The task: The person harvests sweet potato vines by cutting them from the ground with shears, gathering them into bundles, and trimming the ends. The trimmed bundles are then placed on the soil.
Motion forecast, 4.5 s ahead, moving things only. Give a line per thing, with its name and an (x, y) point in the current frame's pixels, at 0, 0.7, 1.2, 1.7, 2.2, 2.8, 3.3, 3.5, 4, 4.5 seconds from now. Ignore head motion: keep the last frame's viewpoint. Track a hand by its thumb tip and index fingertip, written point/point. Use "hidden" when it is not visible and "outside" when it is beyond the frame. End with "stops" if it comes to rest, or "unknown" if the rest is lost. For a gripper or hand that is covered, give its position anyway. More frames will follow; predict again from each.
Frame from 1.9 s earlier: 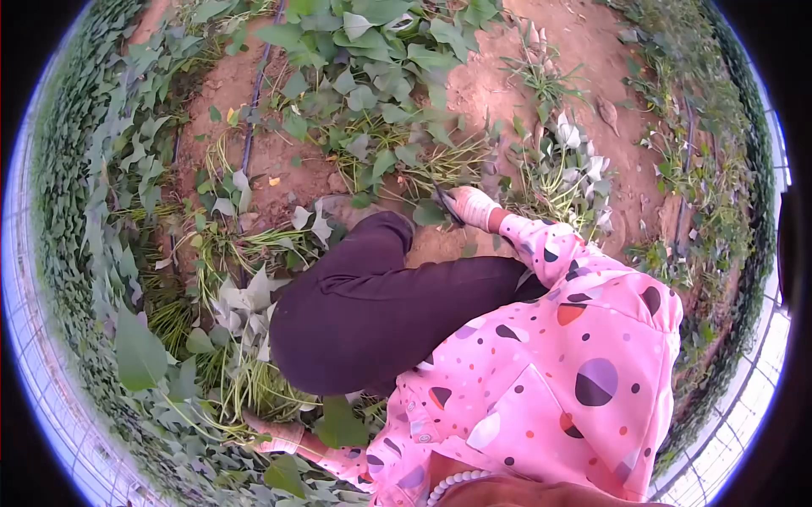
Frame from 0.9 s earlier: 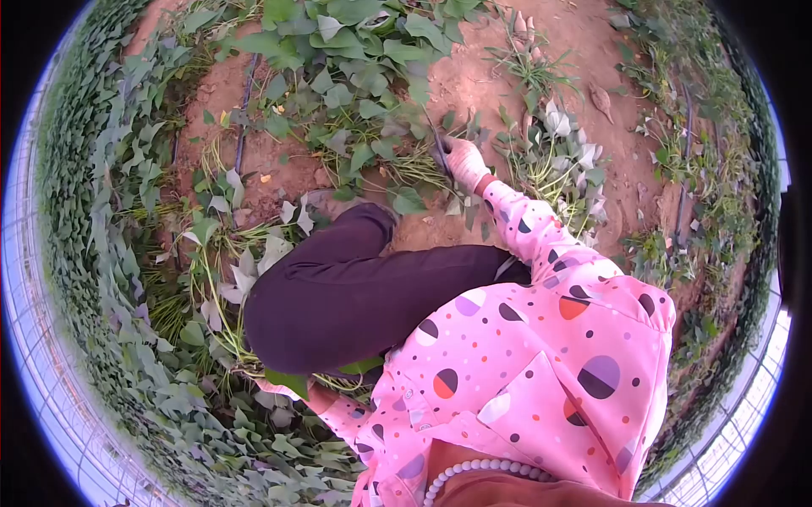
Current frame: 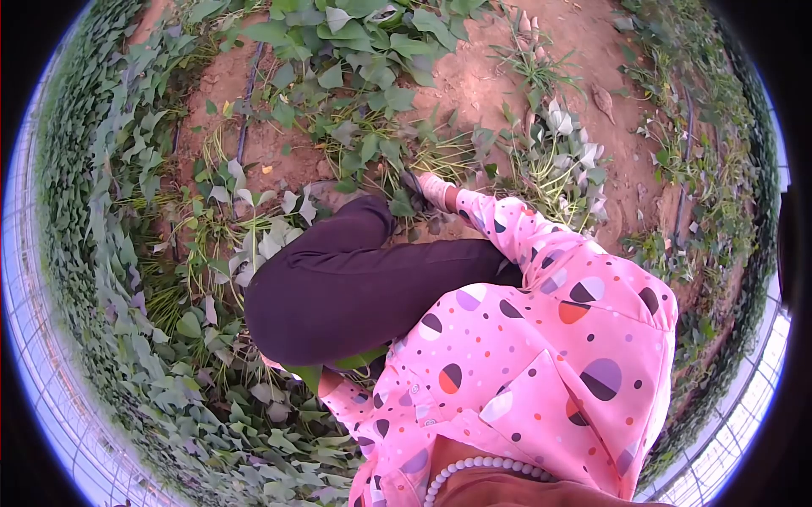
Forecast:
black shears: (410, 184) (416, 148) (450, 139) (287, 126) (203, 169) (378, 65) (260, 62) (335, 17) (317, 13) (316, 20)
bundle of sweet potato vines: (251, 337) (252, 329) (250, 317) (236, 229) (264, 269) (279, 231) (296, 223) (303, 225) (296, 219) (310, 227)
left hand: (270, 327)/(260, 325) (283, 322)/(272, 319) (254, 329)/(246, 324) (249, 244)/(238, 237) (239, 278)/(237, 264) (261, 231)/(269, 231) (274, 205)/(276, 216) (283, 214)/(280, 215) (276, 209)/(278, 220) (288, 231)/(284, 214)
right hand: (400, 174)/(408, 195) (421, 155)/(427, 144) (459, 147)/(465, 140) (288, 164)/(282, 129) (211, 184)/(223, 171) (370, 70)/(384, 70) (261, 67)/(280, 54) (323, 20)/(345, 7) (310, 20)/(321, 8) (314, 19)/(321, 10)

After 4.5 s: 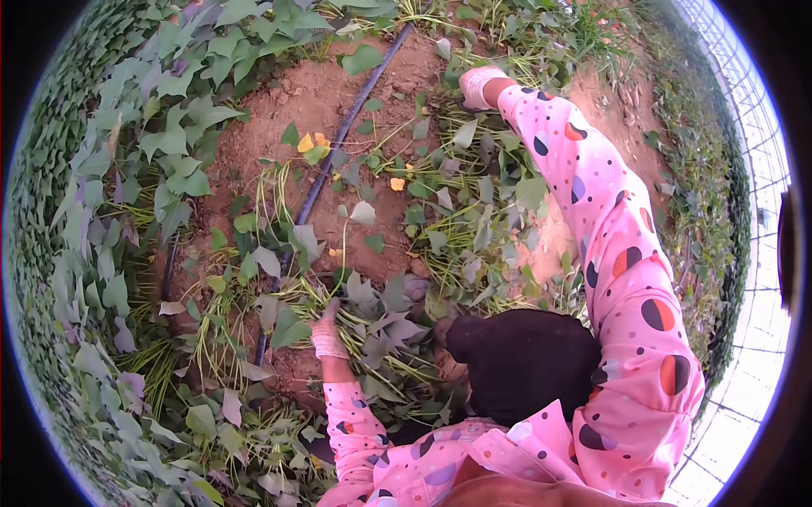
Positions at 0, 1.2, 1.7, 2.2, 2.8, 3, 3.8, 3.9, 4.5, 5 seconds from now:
black shears: (469, 105) (500, 135) (484, 129) (469, 124) (449, 103) (447, 105) (488, 121) (536, 132) (489, 309) (417, 149)
bundle of sweet potato vines: (355, 323) (356, 325) (359, 325) (359, 323) (358, 321) (355, 320) (355, 321) (357, 331) (390, 334) (314, 409)
left hand: (326, 317)/(326, 298) (333, 300)/(326, 303) (332, 302)/(327, 305) (333, 303)/(329, 303) (334, 298)/(325, 306) (332, 301)/(325, 307) (332, 301)/(330, 301) (337, 306)/(326, 304) (416, 341)/(380, 316) (268, 439)/(266, 419)
right hand: (471, 104)/(477, 95) (498, 135)/(508, 128) (470, 106)/(478, 96) (468, 125)/(484, 127) (462, 114)/(465, 115) (461, 113)/(462, 112) (494, 126)/(497, 129) (531, 132)/(534, 133) (476, 350)/(468, 315) (406, 153)/(413, 164)

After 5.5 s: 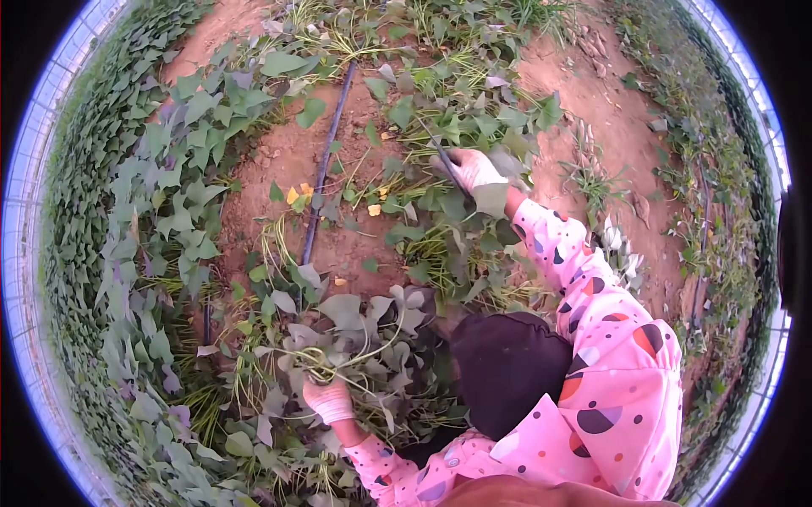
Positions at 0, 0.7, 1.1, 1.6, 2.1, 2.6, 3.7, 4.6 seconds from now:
black shears: (448, 162) (425, 159) (424, 154) (419, 152) (422, 154) (435, 162) (432, 166) (505, 119)
bundle of sweet potato vines: (343, 359) (357, 324) (356, 321) (357, 321) (358, 319) (357, 321) (362, 317) (355, 331)
left hand: (339, 363)/(320, 359) (363, 328)/(343, 326) (365, 329)/(343, 326) (365, 330)/(343, 327) (366, 327)/(344, 323) (366, 328)/(343, 324) (368, 326)/(346, 323) (356, 334)/(335, 326)
right hand: (432, 160)/(444, 167) (414, 150)/(422, 173) (411, 142)/(415, 165) (407, 140)/(413, 166) (408, 139)/(415, 165) (414, 146)/(429, 171) (420, 162)/(429, 166) (486, 120)/(488, 120)

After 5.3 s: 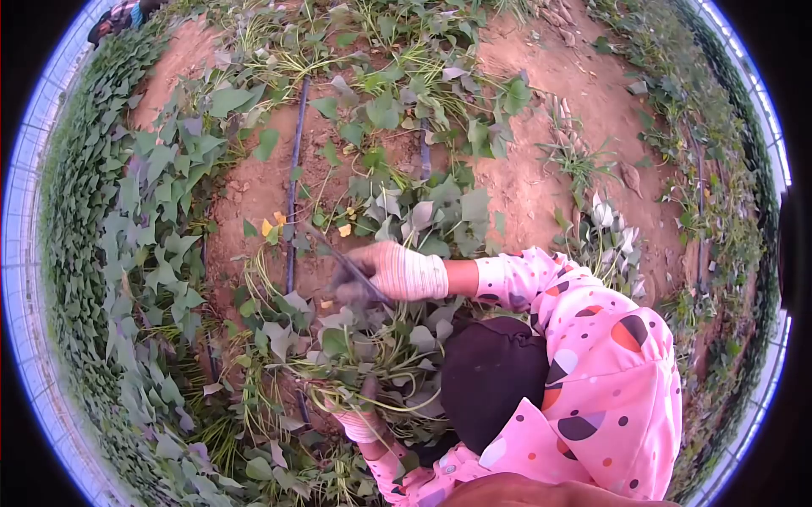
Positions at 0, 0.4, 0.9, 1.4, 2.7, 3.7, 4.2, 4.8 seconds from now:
black shears: (348, 265) (404, 118) (403, 123) (376, 136) (411, 105) (350, 198) (378, 92) (424, 94)
bundle of sweet potato vines: (359, 369) (338, 371) (349, 347) (357, 339) (355, 336) (369, 311) (329, 352) (336, 344)
left hand: (372, 381)/(329, 366) (335, 383)/(311, 371) (354, 357)/(337, 350) (368, 351)/(346, 344) (363, 343)/(349, 340) (382, 336)/(345, 315) (333, 371)/(310, 355) (344, 357)/(322, 342)
right hand: (342, 294)/(343, 287) (400, 112)/(406, 123) (396, 127)/(407, 133) (377, 136)/(384, 144) (412, 111)/(417, 108) (362, 210)/(357, 210) (383, 90)/(391, 99) (420, 96)/(420, 106)

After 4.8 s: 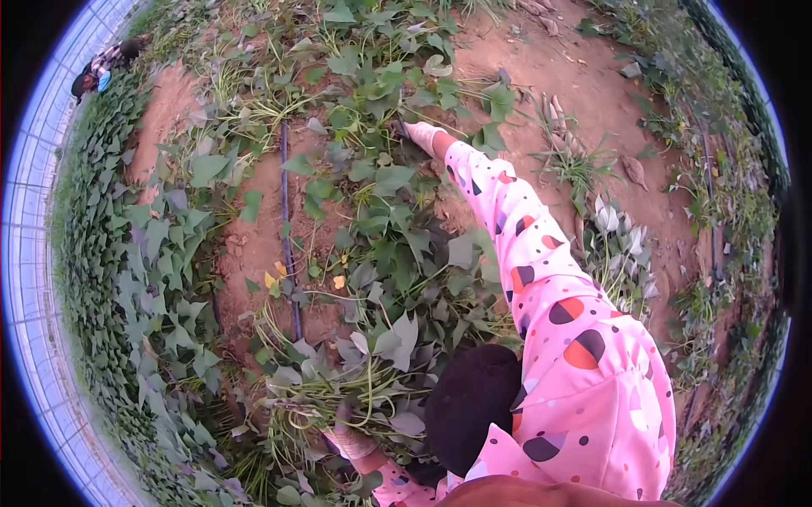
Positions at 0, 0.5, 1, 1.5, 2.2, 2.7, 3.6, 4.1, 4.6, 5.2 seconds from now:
black shears: (401, 124) (394, 126) (423, 149) (507, 225) hidden outside outside outside outside outside
bundle of sweet potato vines: (340, 393) (345, 392) (354, 388) (348, 447) outside outside outside outside outside outside
left hand: (347, 405)/(328, 391) (350, 403)/(330, 389) (355, 405)/(339, 391) (370, 464)/(353, 464) outside outside outside outside outside outside
right hand: (397, 128)/(400, 137) (394, 123)/(401, 125) (429, 123)/(429, 120) (480, 260)/(487, 252) unknown

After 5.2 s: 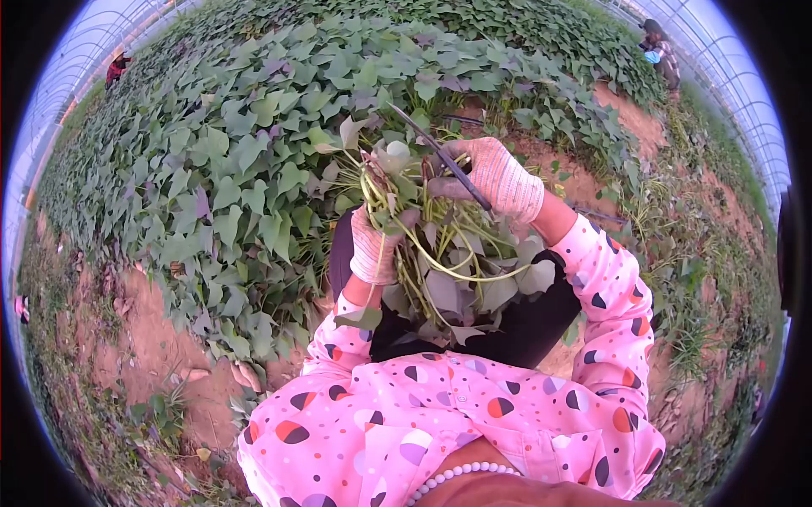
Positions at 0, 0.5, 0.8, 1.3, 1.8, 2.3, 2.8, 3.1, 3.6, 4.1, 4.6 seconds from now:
black shears: (444, 158) (467, 137) (448, 154) (434, 189) (450, 157) (463, 151) (454, 170) (466, 162) (462, 181) (452, 185) (456, 178)
bundle of sweet potato vines: (429, 238) (429, 243) (433, 255) (440, 257) (443, 241) (442, 242) (449, 247) (449, 248) (444, 257) (440, 260) (442, 253)
left hand: (415, 214)/(407, 194) (404, 224)/(407, 199) (401, 232)/(406, 193) (420, 226)/(414, 202) (423, 220)/(411, 200) (417, 222)/(409, 201) (432, 227)/(413, 206) (430, 239)/(421, 211) (414, 225)/(412, 208) (412, 226)/(411, 204) (396, 229)/(407, 215)
right hand: (433, 188)/(441, 172) (438, 177)/(447, 166) (431, 200)/(439, 177) (424, 216)/(434, 187) (429, 193)/(434, 165) (443, 180)/(444, 162) (444, 197)/(441, 183) (454, 194)/(451, 183) (453, 209)/(450, 196) (455, 213)/(437, 198) (456, 200)/(435, 184)

